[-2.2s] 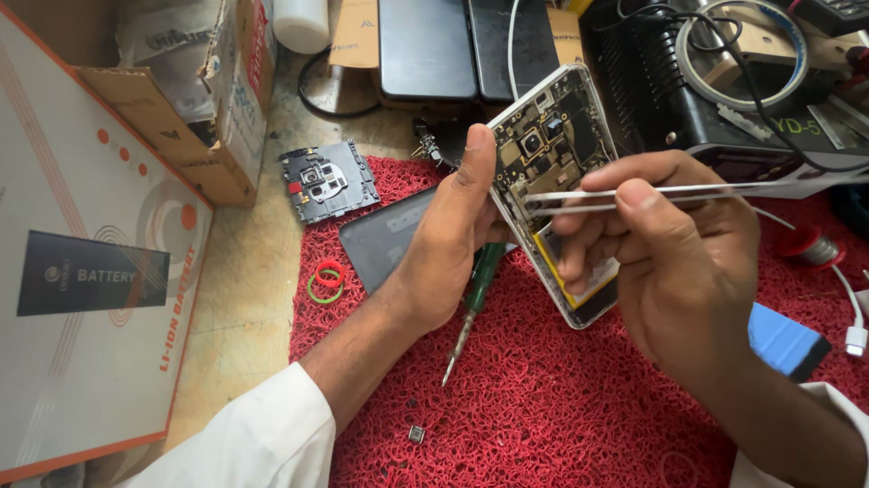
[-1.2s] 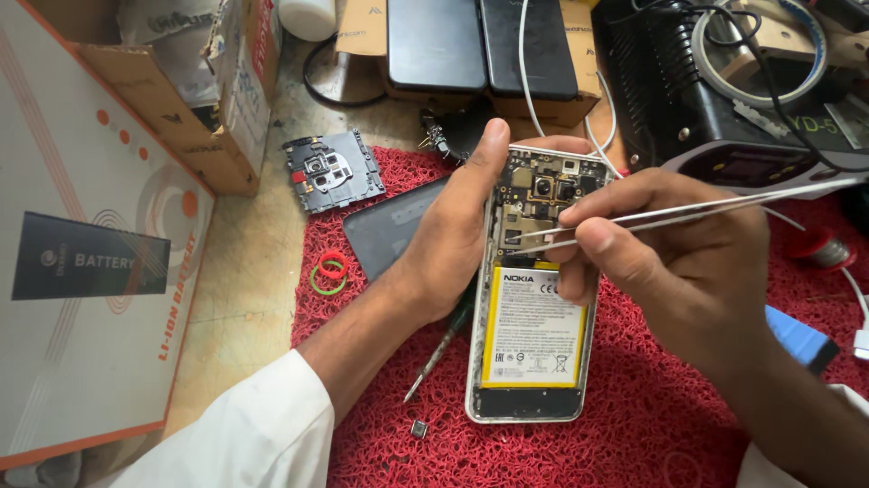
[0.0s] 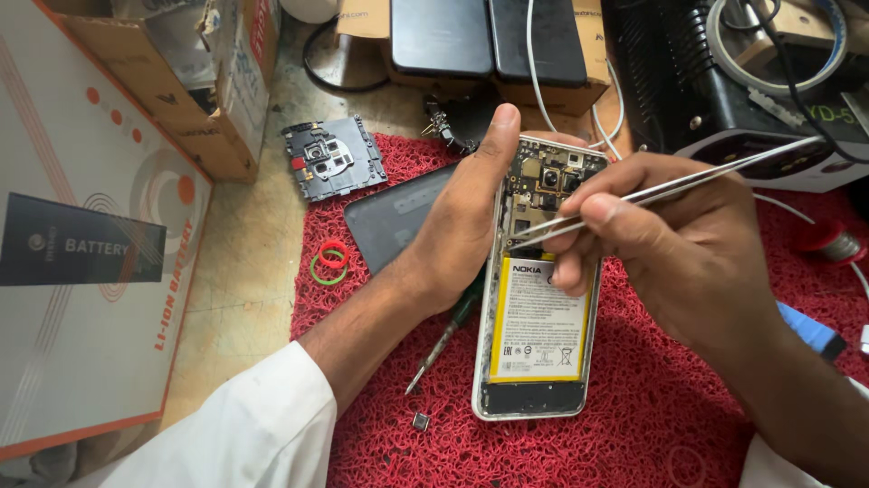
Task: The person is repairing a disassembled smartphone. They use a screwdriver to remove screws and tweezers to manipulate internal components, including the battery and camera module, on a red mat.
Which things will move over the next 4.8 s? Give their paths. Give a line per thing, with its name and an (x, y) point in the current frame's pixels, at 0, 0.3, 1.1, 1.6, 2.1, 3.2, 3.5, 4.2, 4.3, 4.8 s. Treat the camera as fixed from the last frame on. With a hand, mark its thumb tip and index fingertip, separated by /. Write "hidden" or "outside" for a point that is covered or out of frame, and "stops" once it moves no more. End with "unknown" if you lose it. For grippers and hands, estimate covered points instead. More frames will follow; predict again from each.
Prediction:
metal tweezers: (665, 190) (665, 179) (655, 190) (650, 191) (645, 189) (677, 174) (674, 174) stops
left hand: (500, 108)/(586, 185) (501, 107)/(581, 187) (503, 109)/(590, 171) (502, 109)/(585, 160) (502, 109)/(581, 185) (501, 103)/(598, 155) (501, 102)/(599, 172) (505, 108)/(590, 152) (506, 106)/(594, 152) (502, 113)/(584, 150)
right hand: (604, 206)/(576, 211) (608, 195)/(579, 204) (601, 203)/(572, 209) (588, 210)/(561, 223) (590, 209)/(561, 219) (636, 168)/(599, 172) (628, 173)/(593, 183) (622, 177)/(591, 188) (624, 173)/(591, 185) (620, 180)/(587, 192)

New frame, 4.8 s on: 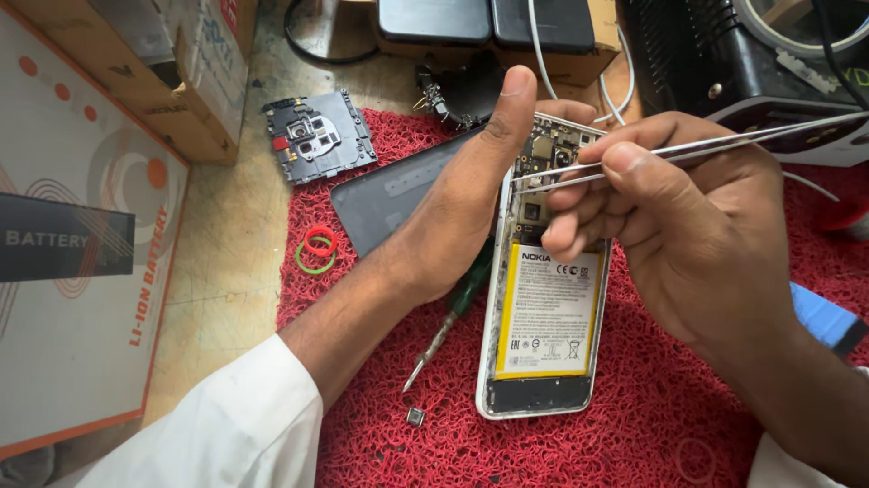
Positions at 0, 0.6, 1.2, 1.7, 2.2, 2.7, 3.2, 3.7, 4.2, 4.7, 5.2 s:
opened Nokia smartphone: (546, 267) (547, 269) (547, 270) (549, 273) (549, 269) (551, 274) (559, 272) (557, 275) (556, 274) (568, 277) (578, 272)
metal tweezers: (690, 150) (688, 155) (683, 128) (616, 119) (626, 142) (618, 145) (574, 253) (571, 294) (581, 314) (641, 392) (683, 411)
left hand: (503, 78)/(594, 124) (505, 76)/(592, 123) (507, 75)/(608, 145) (507, 78)/(587, 195) (508, 94)/(591, 151) (548, 121)/(570, 180) (552, 125)/(576, 178) (556, 128)/(580, 191) (549, 134)/(575, 193) (558, 144)/(571, 202) (556, 155)/(577, 171)
right hand: (634, 158)/(597, 171) (630, 168)/(596, 184) (607, 142)/(579, 161) (576, 140)/(558, 168) (561, 198)/(549, 224) (560, 198)/(551, 225) (509, 323)/(532, 351) (506, 358)/(522, 388) (504, 393)/(512, 408) (556, 419)/(556, 420) (622, 425)/(616, 417)

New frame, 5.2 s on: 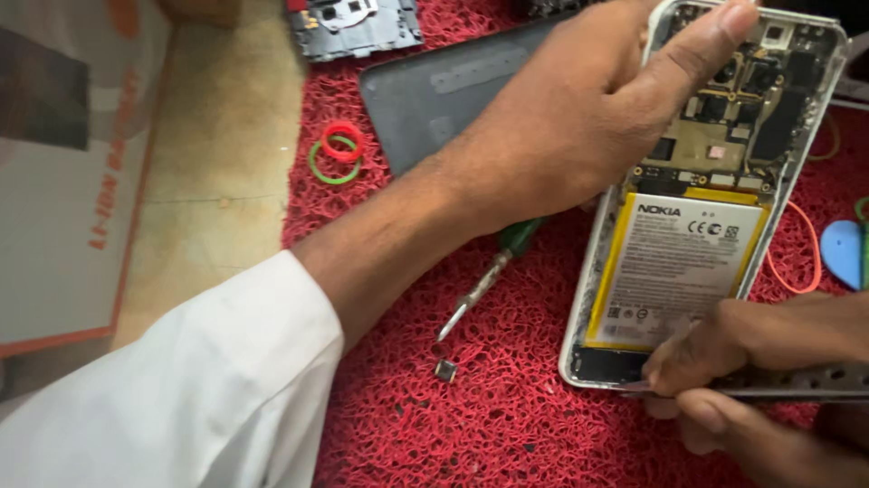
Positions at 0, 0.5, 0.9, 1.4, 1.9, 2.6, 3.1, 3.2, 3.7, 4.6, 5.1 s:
opened Nokia smartphone: (699, 203) (704, 190) (699, 189) (700, 189) (700, 192) (709, 196) (696, 195) (704, 190) (677, 327) (843, 254) (777, 280)
metal tweezers: (767, 384) (843, 369) (839, 348) (761, 348) (767, 352) (804, 333) outside outside outside outside hidden
left hand: (741, 14)/(731, 59) (729, 18)/(719, 80) (722, 20)/(716, 84) (766, 120)/(759, 73) (752, 170)/(737, 67) (755, 167)/(741, 70) (771, 159)/(765, 38) (780, 151)/(767, 36) (746, 269)/(757, 150) outside outside
right hand: (680, 387)/(677, 379) (750, 400)/(731, 394) (743, 392)/(736, 380) (667, 381)/(656, 366) (681, 372)/(669, 375) (672, 363)/(671, 367) (782, 378)/(752, 366) (833, 417)/(794, 391) (856, 483)/(843, 447) outside outside

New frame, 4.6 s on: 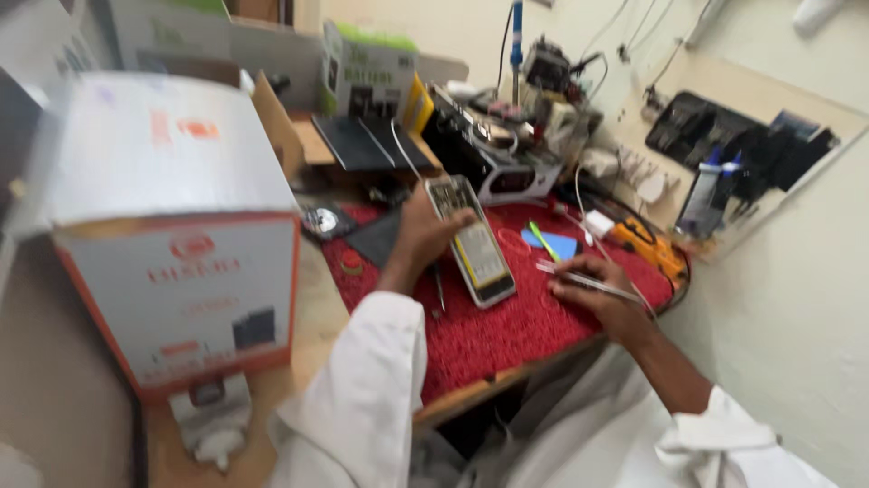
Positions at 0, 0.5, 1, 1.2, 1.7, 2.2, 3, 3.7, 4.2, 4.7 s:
opened Nokia smartphone: (471, 241) (474, 258) (480, 277) (492, 277) (498, 232) (498, 243) stops
metal tweezers: (592, 282) (663, 211) (557, 237) (551, 254) (581, 261) (574, 242) (560, 233) (583, 271) (589, 281) (598, 282)
left hand: (471, 217)/(450, 191) (473, 234)/(455, 212) (483, 252)/(456, 223) (493, 253)/(468, 224) (503, 231)/(472, 199) stops
right hand: (562, 291)/(560, 277) (624, 244)/(610, 239) (552, 268)/(544, 266) (552, 279)/(534, 263) (573, 284)/(562, 274) (565, 274)/(555, 263) (558, 285)/(549, 273) (584, 317)/(571, 299) (588, 328)/(578, 305) (597, 333)/(586, 314)

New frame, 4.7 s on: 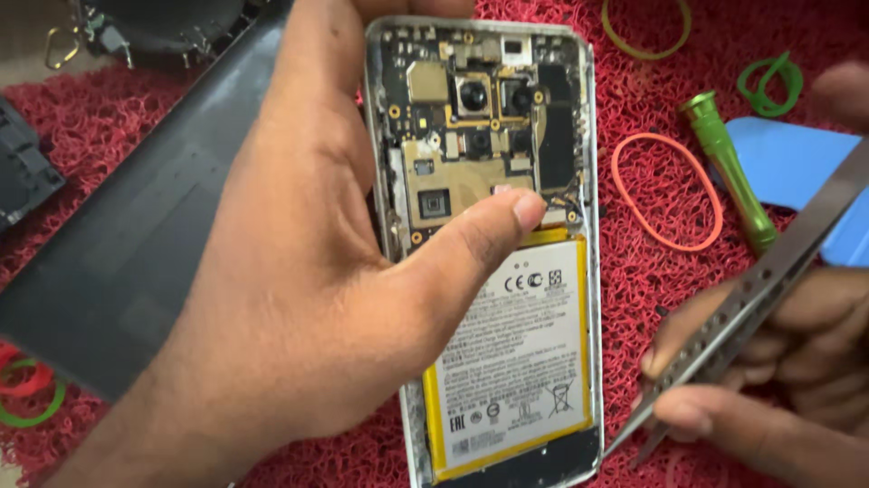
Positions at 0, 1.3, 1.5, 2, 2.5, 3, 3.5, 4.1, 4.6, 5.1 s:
metal tweezers: (754, 291) (750, 305) (741, 303) (754, 279) (741, 264) (725, 298) (738, 333) (763, 349) (749, 348) (712, 388)
left hand: (521, 207)/outside (529, 192)/outside (522, 191)/outside (519, 202)/outside (526, 208)/outside (535, 209)/outside (536, 196)/outside (522, 190)/outside stops
right hand: (672, 409)/(673, 352) (679, 392)/(674, 353) (664, 411)/(669, 364) (664, 372)/(675, 325) (654, 415)/(658, 365) (662, 419)/(678, 371) (670, 417)/(697, 365) (718, 395)/(735, 364) (709, 401)/(722, 352) (696, 413)/(699, 366)

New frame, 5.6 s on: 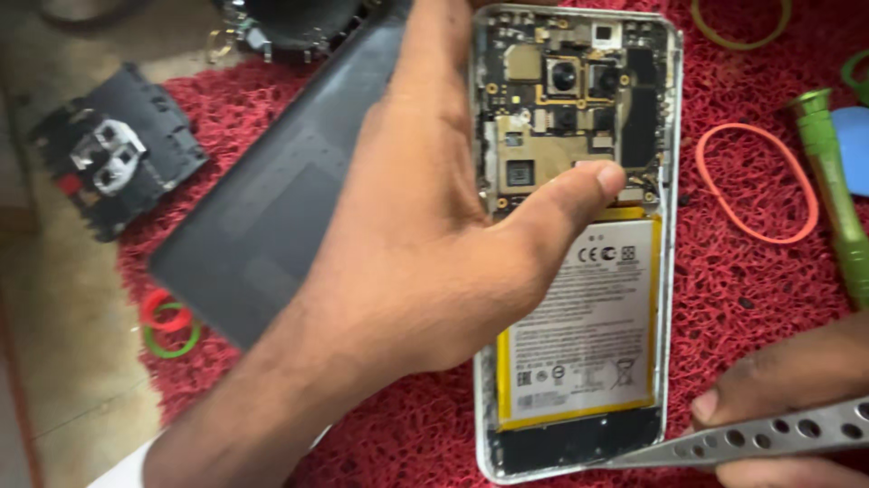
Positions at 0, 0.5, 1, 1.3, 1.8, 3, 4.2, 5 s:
opened Nokia smartphone: (576, 241) (580, 245) (582, 250) (581, 242) (573, 245) (569, 249) (555, 250) (565, 260)
metal tweezers: (754, 438) (720, 436) (733, 449) (741, 445) (801, 440) (867, 224) (772, 300) (755, 363)
left hand: (605, 171)/outside (612, 171)/outside (605, 180)/outside (608, 175)/outside (597, 182)/(548, 3) (598, 179)/(566, 20) (586, 181)/(551, 26) (599, 184)/(555, 14)
right hand: (715, 405)/(812, 443) (743, 417)/(665, 430) (764, 418)/(690, 412) (761, 423)/(691, 408) (825, 420)/(758, 399) (817, 279)/(803, 257) (778, 333)/(843, 250) (727, 370)/(819, 287)

